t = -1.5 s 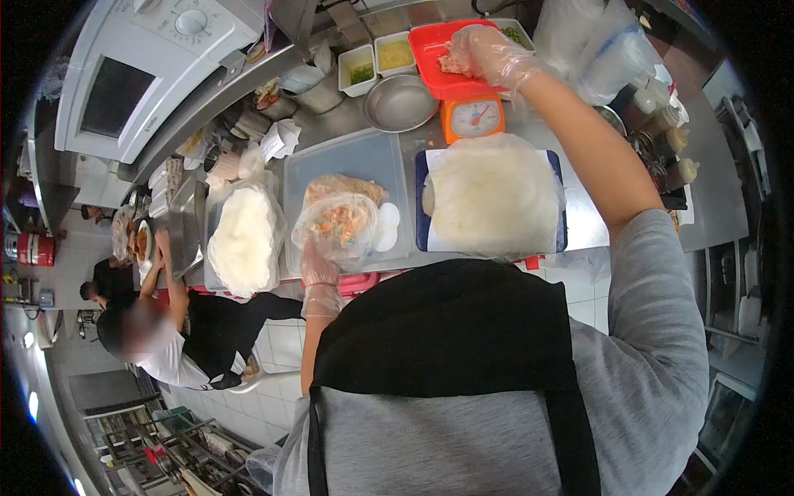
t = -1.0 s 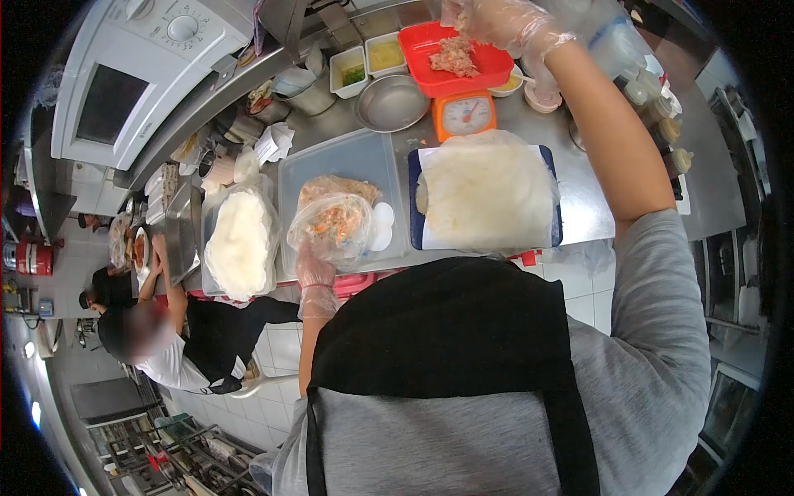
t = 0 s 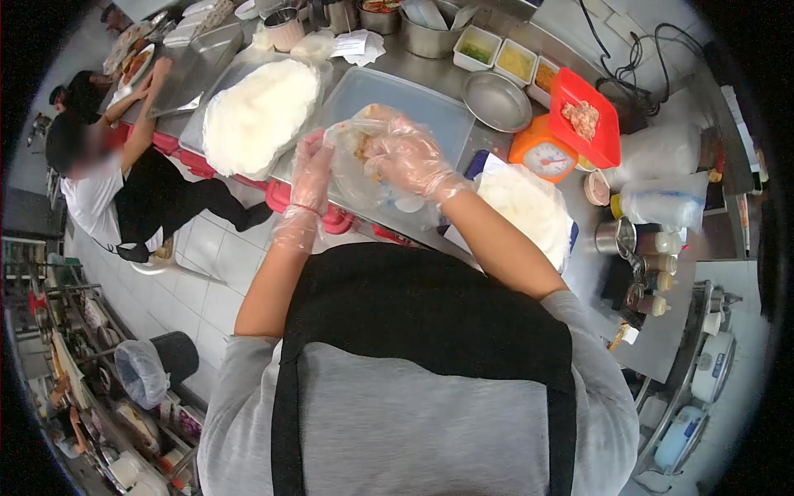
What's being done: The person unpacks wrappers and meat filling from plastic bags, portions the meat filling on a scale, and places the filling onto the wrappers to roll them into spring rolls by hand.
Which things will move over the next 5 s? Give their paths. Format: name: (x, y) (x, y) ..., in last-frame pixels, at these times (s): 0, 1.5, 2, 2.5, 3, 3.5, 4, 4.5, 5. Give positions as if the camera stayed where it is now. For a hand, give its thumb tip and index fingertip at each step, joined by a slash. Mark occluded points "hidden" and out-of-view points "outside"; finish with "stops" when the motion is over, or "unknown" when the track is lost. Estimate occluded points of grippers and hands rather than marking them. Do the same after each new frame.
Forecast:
clear plastic bag of meat filling: (362, 155) (369, 133) (371, 141) (377, 137) (392, 141) (386, 146) (375, 147) stops
portion of pink meat filling: hidden hidden hidden hidden (403, 117) (410, 120) (386, 146) (549, 83) (586, 120)
left hand: (330, 142)/(325, 133) (391, 68)/(388, 66) (353, 133)/(345, 124) (359, 120)/(356, 110) (368, 126)/(377, 127) (363, 116)/(378, 114) (359, 145)/(357, 147) (332, 130)/(337, 124) (298, 164)/(293, 145)
right hand: (378, 154)/(375, 145) (369, 153)/(366, 130) (357, 152)/(367, 122) (363, 138)/(371, 115) (389, 131)/(396, 111) (412, 100)/(417, 86) (368, 154)/(375, 140) (583, 73)/(568, 68) (594, 105)/(598, 92)

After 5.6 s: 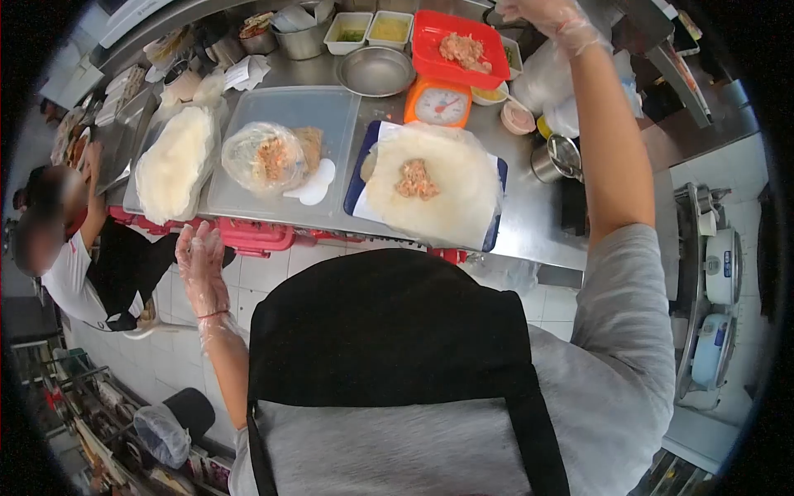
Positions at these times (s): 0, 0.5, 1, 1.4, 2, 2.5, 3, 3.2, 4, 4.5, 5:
portion of pink meat filling: (464, 52) (464, 52) (455, 50) (457, 48) (462, 50) (462, 50) (445, 43) (459, 50) (463, 50) (453, 47) (456, 48)
left hand: (196, 240)/(189, 227) (221, 291)/(210, 276) (218, 313)/(206, 299) (216, 313)/(203, 299) (223, 306)/(212, 291) (227, 306)/(216, 291) (224, 312)/(213, 296) (224, 306)/(213, 290) (228, 309)/(218, 292) (222, 327)/(213, 312) (226, 333)/(216, 317)
right hand: outside (510, 12)/(510, 7) (459, 65)/(459, 61) (453, 38)/(451, 47) (489, 37)/(483, 20) (491, 39)/(497, 34) (454, 54)/(450, 50) (480, 62)/(462, 54) (479, 38)/(473, 35) (450, 28)/(441, 20) (483, 53)/(456, 22)

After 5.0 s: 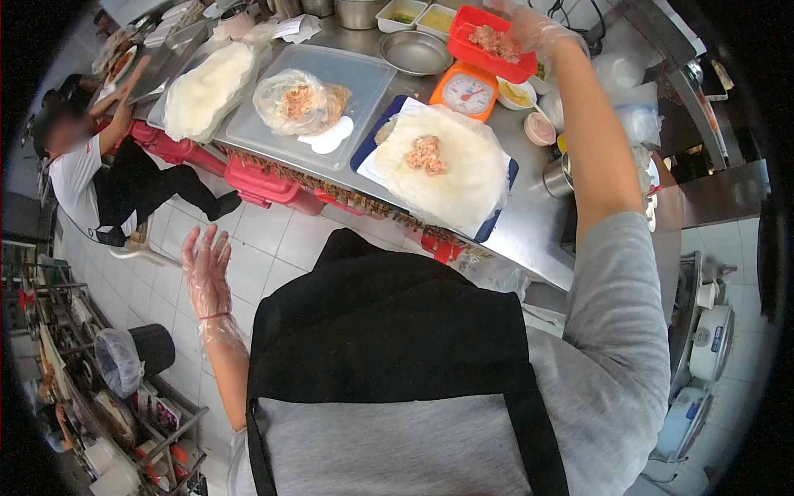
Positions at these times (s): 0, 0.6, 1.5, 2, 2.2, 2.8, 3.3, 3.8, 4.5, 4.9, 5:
portion of pink meat filling: (426, 154) (426, 154) (426, 154) (426, 149) (422, 154) (432, 169) (424, 167) (441, 176) (447, 179) (455, 180) (463, 187)
left hand: (201, 242)/(198, 229) (200, 223)/(198, 210) (322, 133)/(329, 98) (386, 168)/(408, 132) (397, 170)/(421, 131) (425, 177)/(430, 169) (415, 179)/(426, 143) (414, 178)/(434, 139) (412, 177)/(433, 138) (424, 186)/(453, 143) (444, 195)/(467, 164)
right hand: (512, 42)/(493, 13) (464, 1)/outside (410, 101)/(415, 92) (427, 161)/(427, 151) (447, 166)/(448, 134) (438, 185)/(439, 172) (439, 186)/(441, 167) (472, 196)/(475, 184) (474, 205)/(480, 187) (501, 218)/(522, 184) (490, 216)/(503, 185)

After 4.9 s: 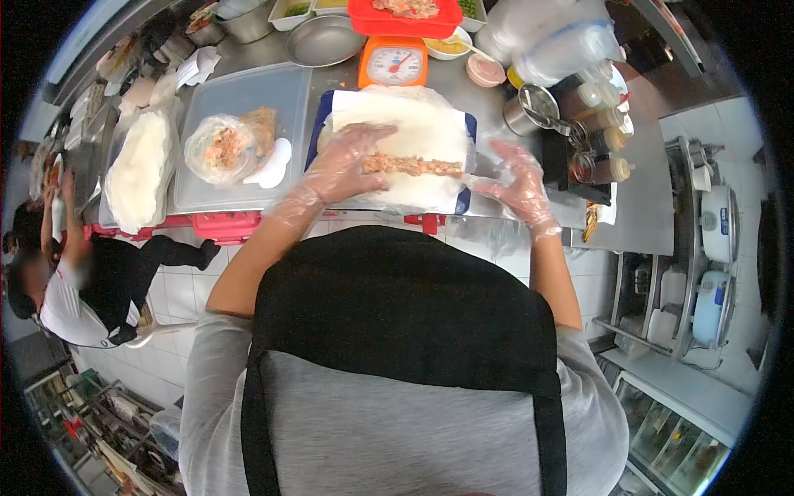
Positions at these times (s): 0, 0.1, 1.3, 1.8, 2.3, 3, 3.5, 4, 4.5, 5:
portion of pink meat filling: (413, 166) (424, 166) (371, 164) (409, 167) (405, 166) (365, 161) (355, 158) (374, 159) (372, 163) (378, 161)
left hand: (384, 185)/(396, 129) (407, 183)/(419, 142) (443, 174)/(449, 150) (357, 190)/(362, 148) (360, 162)/(357, 154) (356, 168)/(355, 137) (335, 167)/(334, 152) (363, 165)/(360, 159) (347, 164)/(343, 156) (360, 173)/(369, 151)
right hand: (474, 188)/(485, 145) (462, 187)/(465, 150) (451, 174)/(452, 161) (476, 185)/(493, 148) (480, 183)/(490, 159) (354, 167)/(354, 148) (372, 168)/(370, 157) (373, 175)/(376, 154) (392, 173)/(396, 165) (391, 174)/(394, 156)

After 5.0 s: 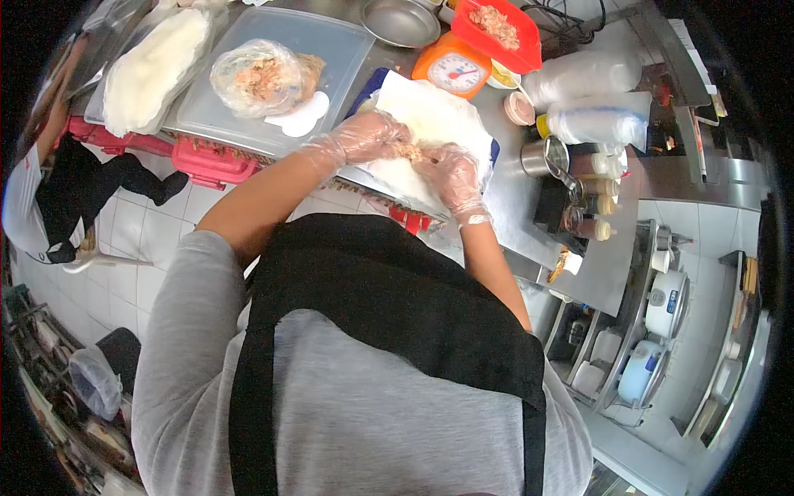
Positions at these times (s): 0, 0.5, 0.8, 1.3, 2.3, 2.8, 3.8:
portion of pink meat filling: (413, 151) (414, 152) (436, 165) (453, 177) (419, 155) hidden hidden
left hand: (393, 156)/(408, 139) (393, 150)/(404, 128) (429, 166)/(440, 153) (461, 176)/(474, 167) (381, 178)/(401, 144) (410, 115)/(413, 103) (413, 166)/(425, 147)
right hand: (420, 168)/(427, 153) (413, 166)/(422, 156) (430, 181)/(441, 162) (469, 187)/(476, 170) (429, 198)/(440, 179) (471, 134)/(480, 129) (447, 176)/(451, 159)

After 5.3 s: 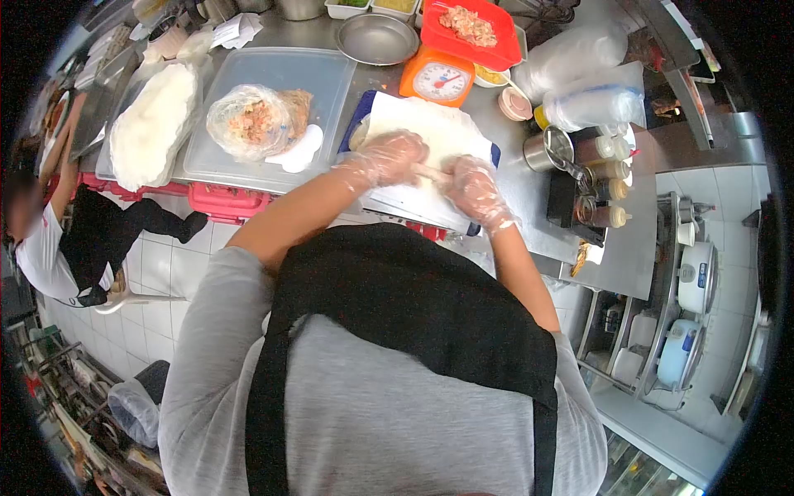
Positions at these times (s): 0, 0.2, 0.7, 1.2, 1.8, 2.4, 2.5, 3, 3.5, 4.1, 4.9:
thin spring roll wrapper: (434, 161) (435, 161) (432, 162) (423, 183) (420, 184) (422, 184) (419, 182) (413, 178) (420, 170) (421, 158) (433, 144)
left hand: (413, 182)/(414, 163) (415, 176)/(413, 161) (392, 169)/(399, 155) (407, 197)/(421, 175) (404, 196)/(408, 179) (382, 191)/(386, 174) (381, 188)/(385, 172) (393, 184)/(403, 176) (408, 172)/(409, 166) (411, 155)/(409, 151) (420, 150)/(424, 146)
right hand: (445, 180)/(450, 172) (444, 182)/(450, 171) (463, 191)/(465, 179) (439, 200)/(439, 176) (435, 202)/(436, 165) (463, 209)/(465, 184) (459, 207)/(459, 186) (431, 192)/(426, 180) (433, 184)/(428, 172) (433, 172)/(431, 163) (443, 163)/(441, 158)

